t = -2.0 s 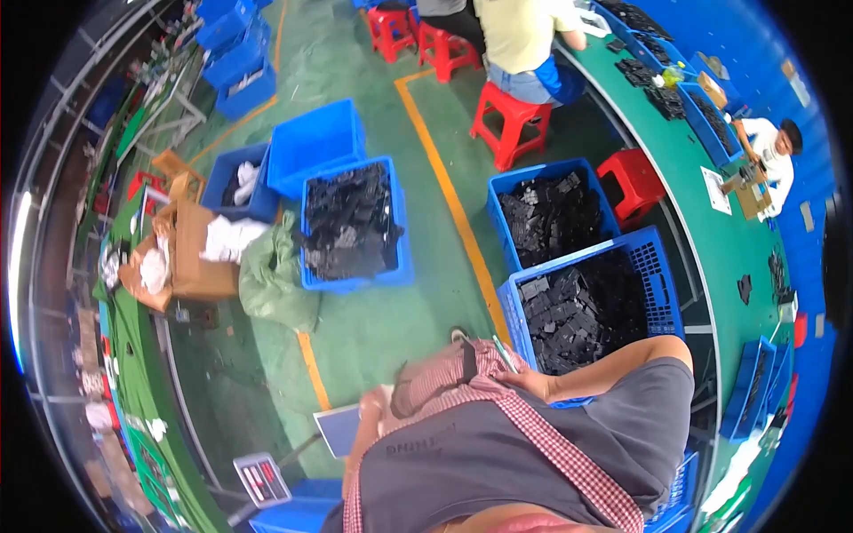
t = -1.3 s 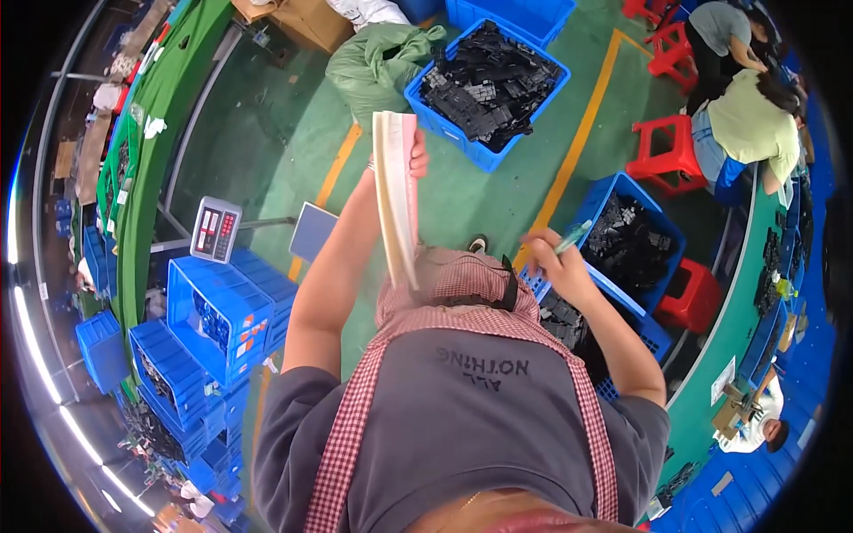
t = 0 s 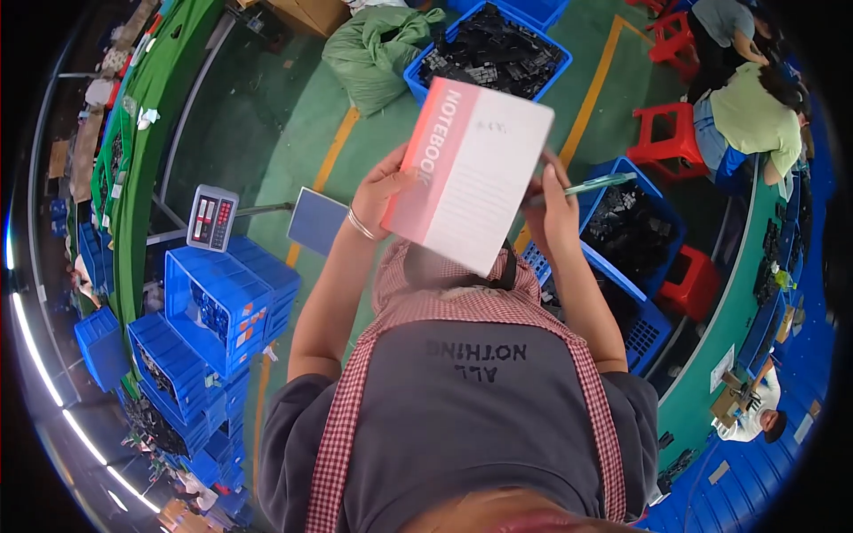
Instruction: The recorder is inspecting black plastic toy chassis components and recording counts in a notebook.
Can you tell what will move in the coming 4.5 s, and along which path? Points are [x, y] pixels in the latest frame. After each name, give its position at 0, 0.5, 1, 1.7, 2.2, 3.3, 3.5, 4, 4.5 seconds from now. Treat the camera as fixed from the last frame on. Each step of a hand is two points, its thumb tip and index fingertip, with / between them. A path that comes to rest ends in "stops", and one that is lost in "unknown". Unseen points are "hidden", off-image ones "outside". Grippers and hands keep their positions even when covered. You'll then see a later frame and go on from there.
notebook with pink and white cover: [469, 173] [486, 156] [448, 143] [443, 145] [439, 151] [383, 236] [383, 235] [384, 226] [379, 226]
green pen: [594, 184] [558, 176] [592, 165] [592, 180] [588, 189] [538, 268] [553, 251] [510, 244] [501, 228]
left hand: [418, 175]/[433, 150] [472, 239]/[437, 161] [429, 192]/[439, 166] [431, 206]/[440, 170] [425, 212]/[442, 186] [392, 129]/[396, 170] [391, 126]/[395, 167] [411, 117]/[415, 163] [415, 116]/[416, 162]
right hand: [542, 170]/[533, 148] [514, 184]/[510, 175] [559, 161]/[541, 162] [559, 174]/[541, 169] [555, 181]/[538, 176] [531, 263]/[527, 254] [531, 219]/[533, 205] [495, 201]/[500, 180] [443, 194]/[442, 194]

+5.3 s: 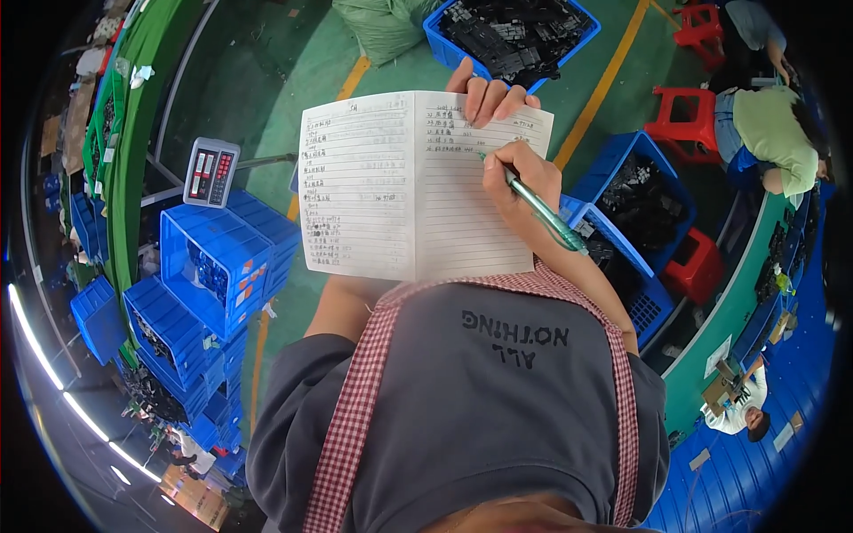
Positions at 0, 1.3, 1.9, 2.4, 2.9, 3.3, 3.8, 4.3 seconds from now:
notebook with pink and white cover: [417, 185] [419, 190] [413, 188] [394, 169] [374, 159] [370, 160] [370, 159] [358, 173]
green pen: [536, 204] [532, 208] [592, 211] [565, 215] [557, 230] [586, 221] [596, 229] [606, 201]
left hand: [472, 66]/[467, 117] [468, 70]/[467, 123] [457, 67]/[459, 119] [429, 47]/[445, 95] [393, 39]/[414, 78] [381, 46]/[407, 82] [377, 46]/[403, 78] [370, 52]/[385, 92]
right hand: [489, 162]/[497, 166] [488, 166]/[496, 170] [588, 159]/[593, 134] [564, 202]/[561, 192] [561, 190]/[563, 185] [572, 186]/[576, 165] [584, 209]/[584, 197] [604, 176]/[563, 165]

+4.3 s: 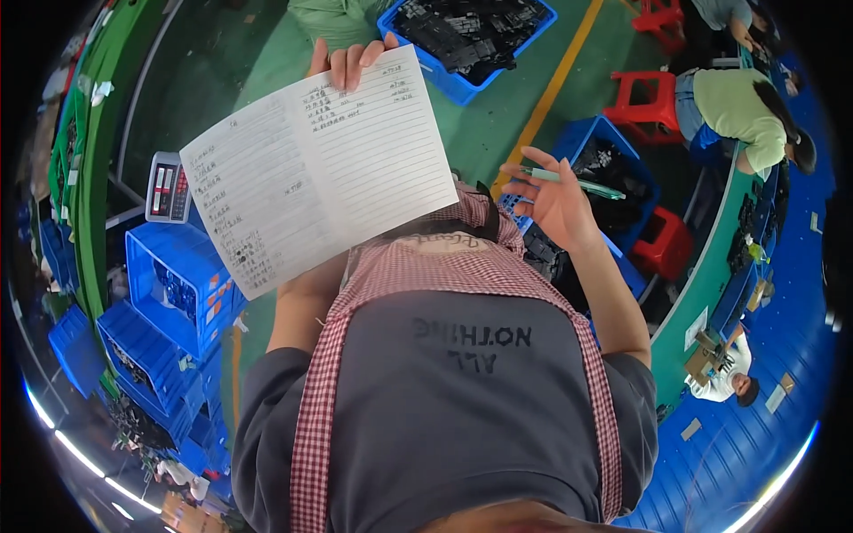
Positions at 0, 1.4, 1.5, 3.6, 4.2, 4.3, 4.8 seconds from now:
notebook with pink and white cover: [317, 171] [323, 160] [323, 162] [355, 133] [374, 145] [367, 146] [343, 162]
green pen: [573, 183] [567, 192] [565, 191] [575, 186] [678, 216] [687, 209] [758, 181]
left hand: [327, 46]/[342, 85] [328, 43]/[343, 83] [328, 44]/[344, 83] [433, 13]/[424, 46] [412, 40]/[408, 79] [390, 46]/[389, 75] [371, 53]/[370, 79]
right hand: [569, 158]/[527, 150] [535, 140]/[519, 130] [534, 140]/[519, 130] [575, 155]/[578, 141] [690, 184]/[681, 143] [699, 175]/[690, 132] [779, 165]/[769, 101]

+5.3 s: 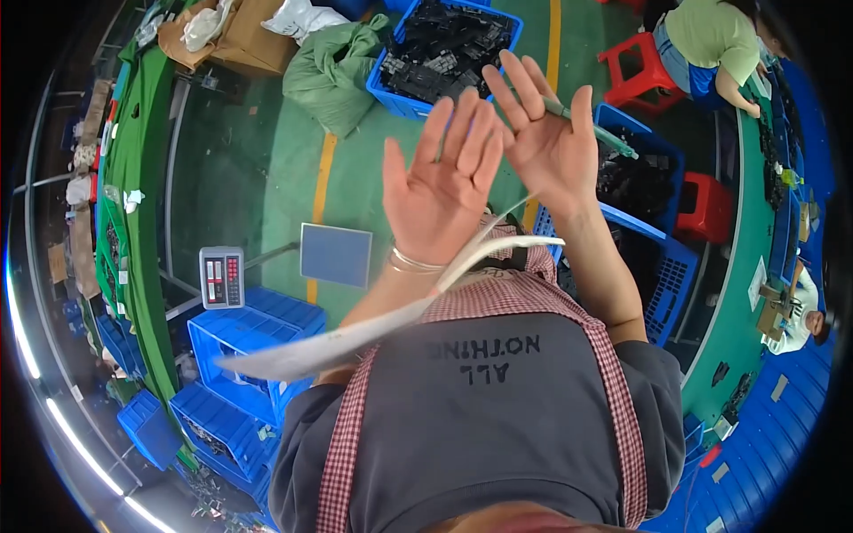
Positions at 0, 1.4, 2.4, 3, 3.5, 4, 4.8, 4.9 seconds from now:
notebook with pink and white cover: [400, 313] [601, 241] outside outside outside outside hidden hidden
green pen: [592, 128] [671, 178] [662, 120] [695, 90] [713, 37] [709, 8] [750, 48] [755, 51]
left hand: [381, 139]/[439, 97] [644, 169]/[665, 215] [596, 12]/[582, 22] [687, 33]/[683, 44] [710, 38]/[704, 36] [703, 2]/outside [748, 42]/[746, 43] [755, 50]/[752, 50]
right hand: [592, 90]/[531, 58] [659, 144]/[631, 118] [669, 118]/[681, 110] [693, 73]/[698, 74] [711, 81]/[719, 81] [681, 51]/[674, 49] [751, 169]/[747, 166] [761, 189]/[758, 185]

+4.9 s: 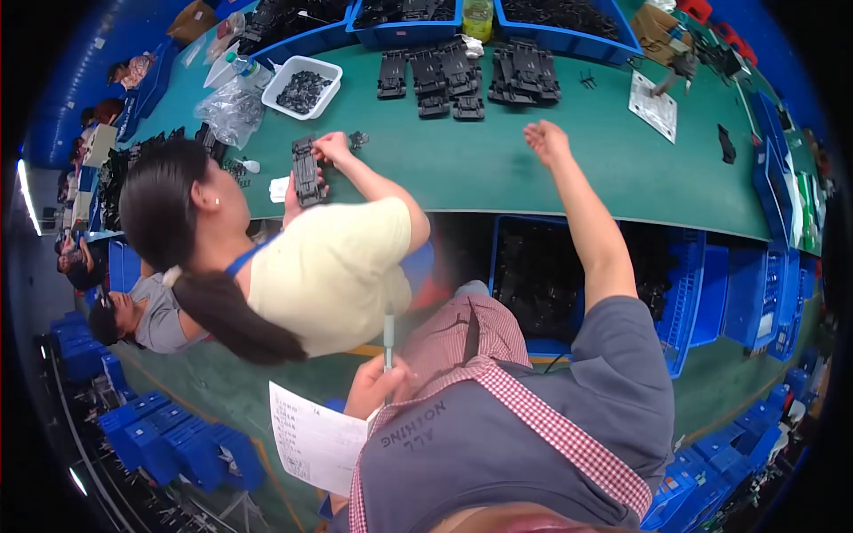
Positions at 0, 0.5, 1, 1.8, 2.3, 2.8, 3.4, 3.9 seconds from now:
notebook with pink and white cover: [321, 440] [321, 432] [320, 468] [331, 477] [331, 475] [336, 470] [337, 469] [333, 483]
green pen: [388, 349] [381, 294] [355, 376] [313, 396] [305, 403] [304, 402] [305, 400] [300, 407]
black plastic toy chassis: [529, 69] [531, 73] [546, 139] [357, 413] [344, 407] [347, 406] [348, 407] [357, 422]
left hand: [400, 371]/[408, 377] [399, 326]/[411, 336] [381, 400]/[382, 410] [333, 415]/[349, 402] [322, 411]/[333, 398] [317, 407]/[328, 398] [315, 404]/[335, 405] [324, 429]/[329, 411]
right hand: [541, 124]/[533, 128] [547, 88]/[545, 92] [577, 159]/[574, 156] [431, 313]/[420, 316] [418, 306]/[420, 315] [419, 307]/[420, 317] [422, 314]/[411, 321] [409, 317]/[400, 332]

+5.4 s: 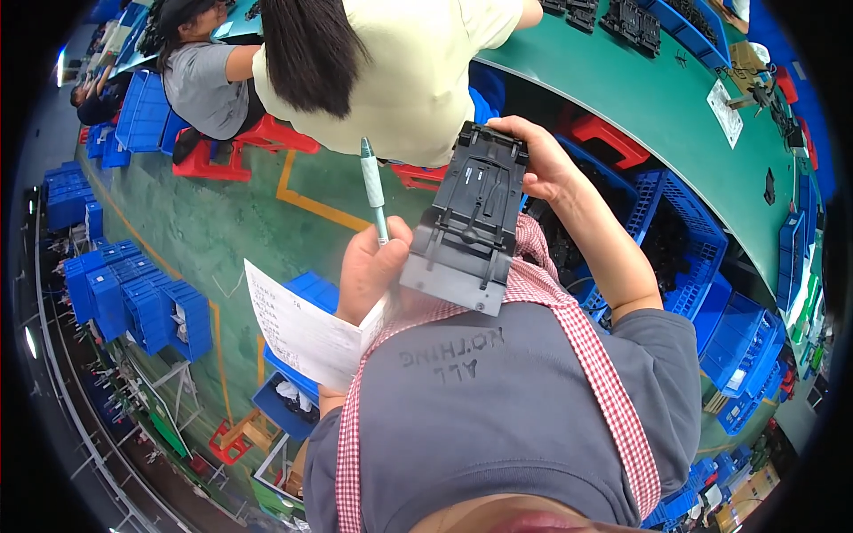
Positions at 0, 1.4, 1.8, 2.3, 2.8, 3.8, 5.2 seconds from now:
notebook with pink and white cover: [316, 329] [314, 330] [315, 332] [314, 331] [305, 351] [320, 320] [313, 302]
green pen: [375, 191] [292, 205] [292, 207] [280, 217] [356, 202] [312, 197] [286, 165]
black plastic toy chassis: [469, 216] [341, 160] [340, 169] [439, 161] [468, 199] [444, 155] [405, 172]
left hand: [396, 247]/[404, 253] [319, 214]/[340, 197] [331, 212]/[334, 212] [292, 235]/[338, 203] [367, 279]/[409, 224] [321, 210]/[365, 202] [293, 192]/[334, 177]
right hand: [499, 120]/[481, 135] [432, 227]/[410, 196] [437, 236]/[409, 205] [541, 100]/[501, 107] [496, 81]/[487, 108] [533, 89]/[499, 98] [506, 127]/[472, 114]

